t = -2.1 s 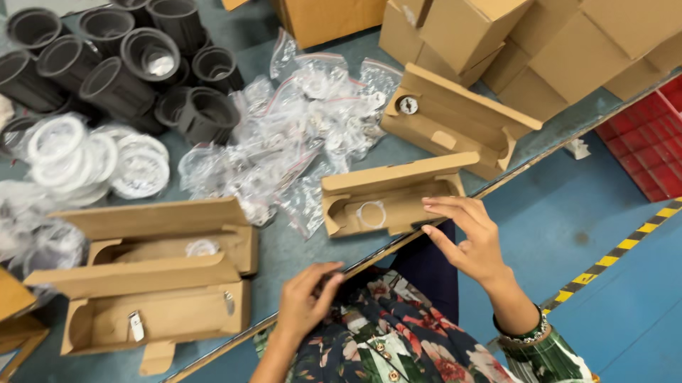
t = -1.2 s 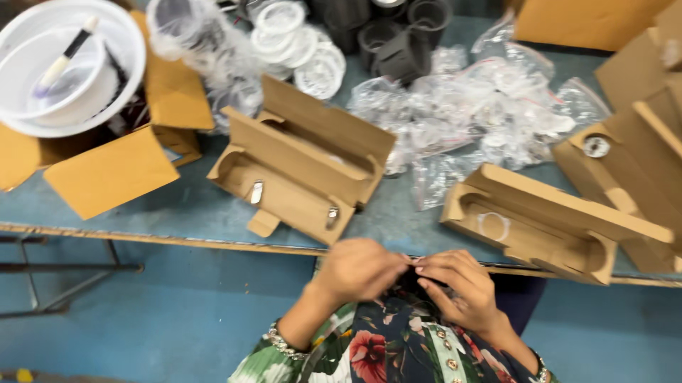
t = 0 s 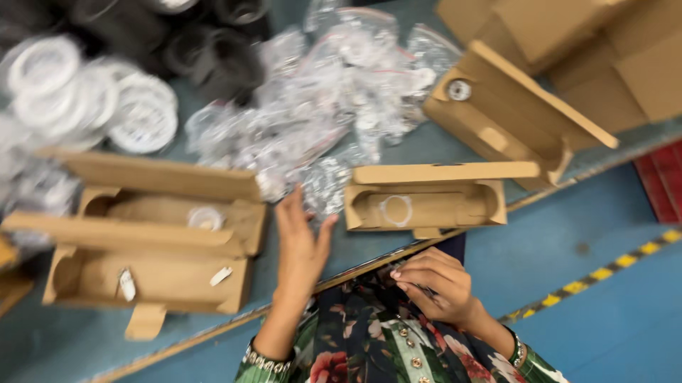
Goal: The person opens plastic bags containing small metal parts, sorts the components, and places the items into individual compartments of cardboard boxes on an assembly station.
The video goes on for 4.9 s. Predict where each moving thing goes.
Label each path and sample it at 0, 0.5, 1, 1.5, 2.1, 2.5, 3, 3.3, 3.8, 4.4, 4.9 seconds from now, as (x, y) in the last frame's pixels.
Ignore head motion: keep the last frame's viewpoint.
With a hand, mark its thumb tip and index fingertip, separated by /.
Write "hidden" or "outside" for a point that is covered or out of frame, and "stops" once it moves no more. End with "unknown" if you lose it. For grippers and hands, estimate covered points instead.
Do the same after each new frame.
clear zip plastic bag: (325, 183) (328, 163) (319, 204) (346, 275) (331, 254) (358, 232) (349, 220) (349, 218) (340, 219) (344, 212) (422, 229)
small metal part: hidden hidden hidden hidden hidden hidden hidden (332, 237) (327, 239) (321, 240) (312, 271)
left hand: (334, 216)/(301, 184) (321, 176)/(320, 145) (294, 258)/(309, 224) (340, 318)/(312, 302) (309, 303)/(290, 250) (313, 254)/(308, 229) (318, 218)/(335, 211) (317, 217)/(334, 208) (320, 212)/(339, 202) (316, 213)/(339, 195) (299, 242)/(330, 227)
right hand: (399, 280)/(401, 276) (419, 266)/(421, 262) (424, 267)/(382, 245) (378, 249)/(362, 240) (392, 260)/(379, 237) (421, 226)/(416, 217) (412, 211)/(405, 204) (404, 208)/(393, 200) (394, 201)/(387, 192) (386, 190)/(389, 187) (446, 150)/(448, 147)

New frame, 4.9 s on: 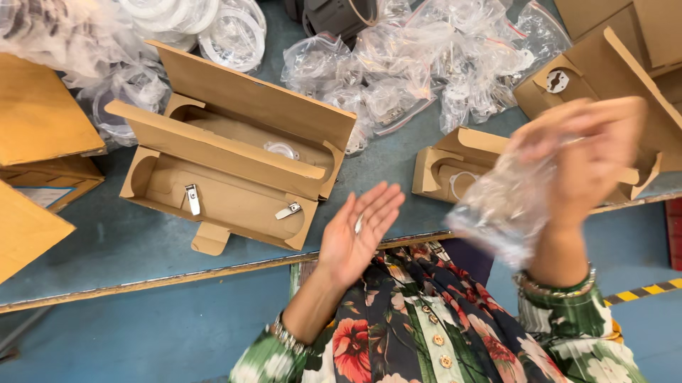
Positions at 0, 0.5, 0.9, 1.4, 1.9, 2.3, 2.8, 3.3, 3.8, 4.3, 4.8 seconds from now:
clear zip plastic bag: (503, 204) (386, 236) (410, 253) (443, 282) (453, 273) (479, 274) outside outside (503, 184) (488, 175) (479, 170)
small metal part: (358, 226) (338, 256) (348, 234) (376, 214) (399, 210) (441, 211) outside hidden hidden hidden hidden
left hand: (351, 194)/(386, 187) (326, 230)/(356, 217) (326, 223)/(358, 209) (351, 202)/(386, 188) (362, 195)/(398, 185) (341, 186)/(359, 180) (388, 219)/(400, 206) (385, 242)/(394, 244) (470, 262)/(529, 245) (473, 171)/(482, 161) (481, 160)/(498, 141)
right hand: (558, 125)/(561, 122) (343, 188)/(346, 184) (366, 195)/(368, 188) (391, 225)/(392, 212) (400, 222)/(404, 204) (445, 220)/(446, 204) outside outside (559, 147)/(546, 136) (501, 158)/(482, 143) (488, 154)/(462, 139)

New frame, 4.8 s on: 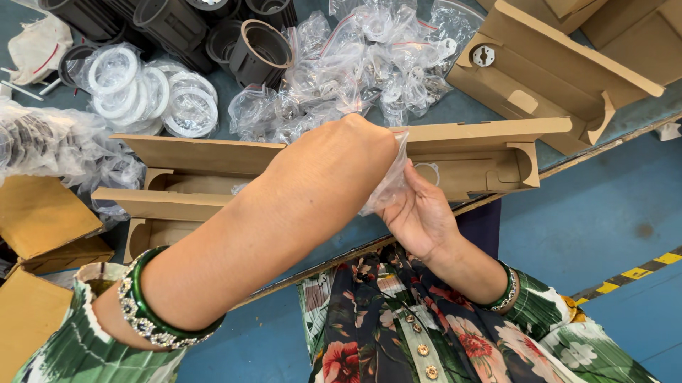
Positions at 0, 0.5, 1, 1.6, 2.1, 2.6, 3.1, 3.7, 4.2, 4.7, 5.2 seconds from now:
clear zip plastic bag: (390, 179) (387, 148) (360, 155) (343, 179) (334, 185) (325, 189) (320, 190) (326, 197) (320, 209) stops
left hand: (363, 174)/(373, 154) (382, 186)/(374, 126) (331, 144)/(347, 89) (325, 153)/(341, 115) (303, 155)/(325, 117) (276, 165)/(299, 128) (263, 168)/(285, 134) (269, 195)/(300, 174) (261, 201)/(293, 176) (263, 206)/(294, 179) (265, 206)/(295, 181)
right hand: (411, 160)/(384, 153) (408, 177)/(388, 175) (370, 209)/(364, 191) (398, 179)/(377, 176) (398, 185)/(386, 186) (406, 182)/(397, 189) (394, 202)/(387, 180) (396, 198)/(389, 181) (395, 206)/(389, 190) (394, 209)/(387, 193) (398, 206)/(391, 195)

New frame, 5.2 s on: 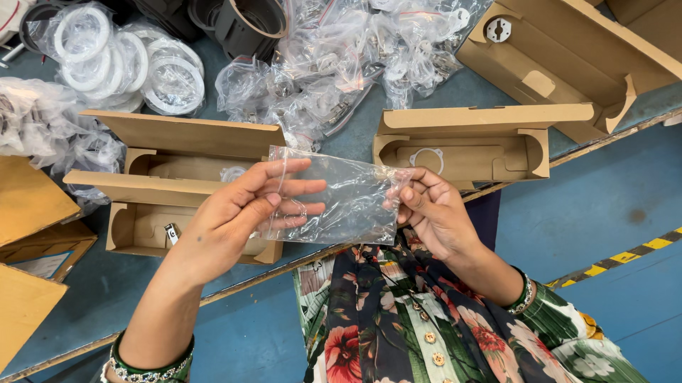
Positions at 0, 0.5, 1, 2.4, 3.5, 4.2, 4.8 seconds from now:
clear zip plastic bag: (332, 198) (331, 199) (341, 200) (375, 201) (373, 198) stops
left hand: (272, 191)/(304, 164) (269, 194)/(300, 164) (277, 206)/(306, 173) (323, 223)/(337, 198) (323, 215)/(337, 194) stops
right hand: (410, 191)/(401, 179) (405, 202)/(395, 185) (413, 196)/(407, 183) (425, 174)/(416, 167) (407, 178)/(398, 170) (408, 176)/(401, 169) (405, 172)/(392, 163)

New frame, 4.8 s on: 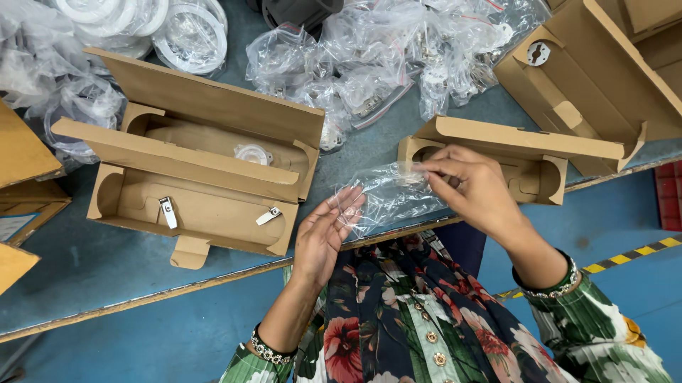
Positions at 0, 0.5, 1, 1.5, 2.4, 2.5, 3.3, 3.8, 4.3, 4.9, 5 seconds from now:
clear zip plastic bag: (388, 198) (389, 196) (394, 196) (392, 196) (399, 184) (397, 182) (396, 179) (391, 186) (401, 188) (429, 206) (422, 209)
left hand: (335, 208)/(351, 190) (337, 212)/(352, 191) (345, 211)/(348, 189) (350, 214)/(356, 197) (348, 197)/(349, 187) (345, 196)/(348, 188) (353, 238)/(350, 238) (355, 192)/(360, 193) (356, 184)/(366, 189) (262, 278)/(277, 291) (184, 286)/(204, 293)
right hand: (431, 178)/(419, 166) (434, 180)/(425, 166) (444, 183)/(430, 174) (439, 183)/(427, 173) (432, 178)/(425, 166) (430, 177)/(424, 166) (444, 172)/(436, 167) (432, 181)/(427, 172) (433, 183)/(429, 172) (476, 202)/(468, 192) (467, 206)/(459, 195)

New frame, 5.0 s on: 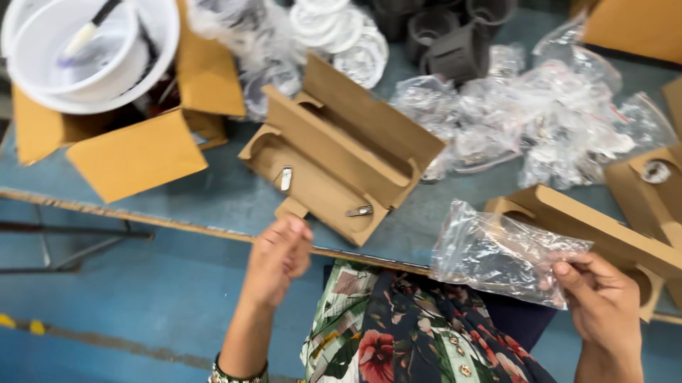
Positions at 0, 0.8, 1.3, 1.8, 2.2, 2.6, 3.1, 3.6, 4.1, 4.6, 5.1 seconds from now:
clear zip plastic bag: (506, 255) (441, 259) (441, 242) (432, 241) (431, 247) (429, 256) (444, 264) (444, 250) (445, 253) stops
open cardboard box with metal clips: (318, 179) (318, 179) (318, 179) (318, 179) (318, 179) (318, 179) (334, 196) (173, 162) (157, 147) stops
open cardboard box with round plastic parts: (368, 126) (368, 126) (368, 126) (368, 126) (368, 126) (368, 126) (368, 126) (368, 126) (368, 126) (376, 140) (280, 194)
yellow carton with white bowls on top: (133, 106) (133, 106) (121, 136) (105, 72) (121, 24) (142, 1) stops
left hand: (297, 226)/(306, 239) (102, 192)/(107, 205) (77, 168)/(106, 206) (14, 88)/(58, 117) (29, 29)/(55, 56) (111, 75)/(135, 94) (255, 166)/(251, 160) (129, 204)/(133, 218) (323, 187)/(319, 161) (335, 167)/(330, 162) (304, 230)/(292, 229)
right hand: (558, 268)/(552, 256) (482, 257)/(481, 245) (472, 227)/(475, 219) (472, 222)/(474, 213) (471, 225)/(472, 217) (469, 250)/(470, 237) (478, 255)/(479, 243) (478, 239)/(478, 228) (479, 236)/(479, 227) stops

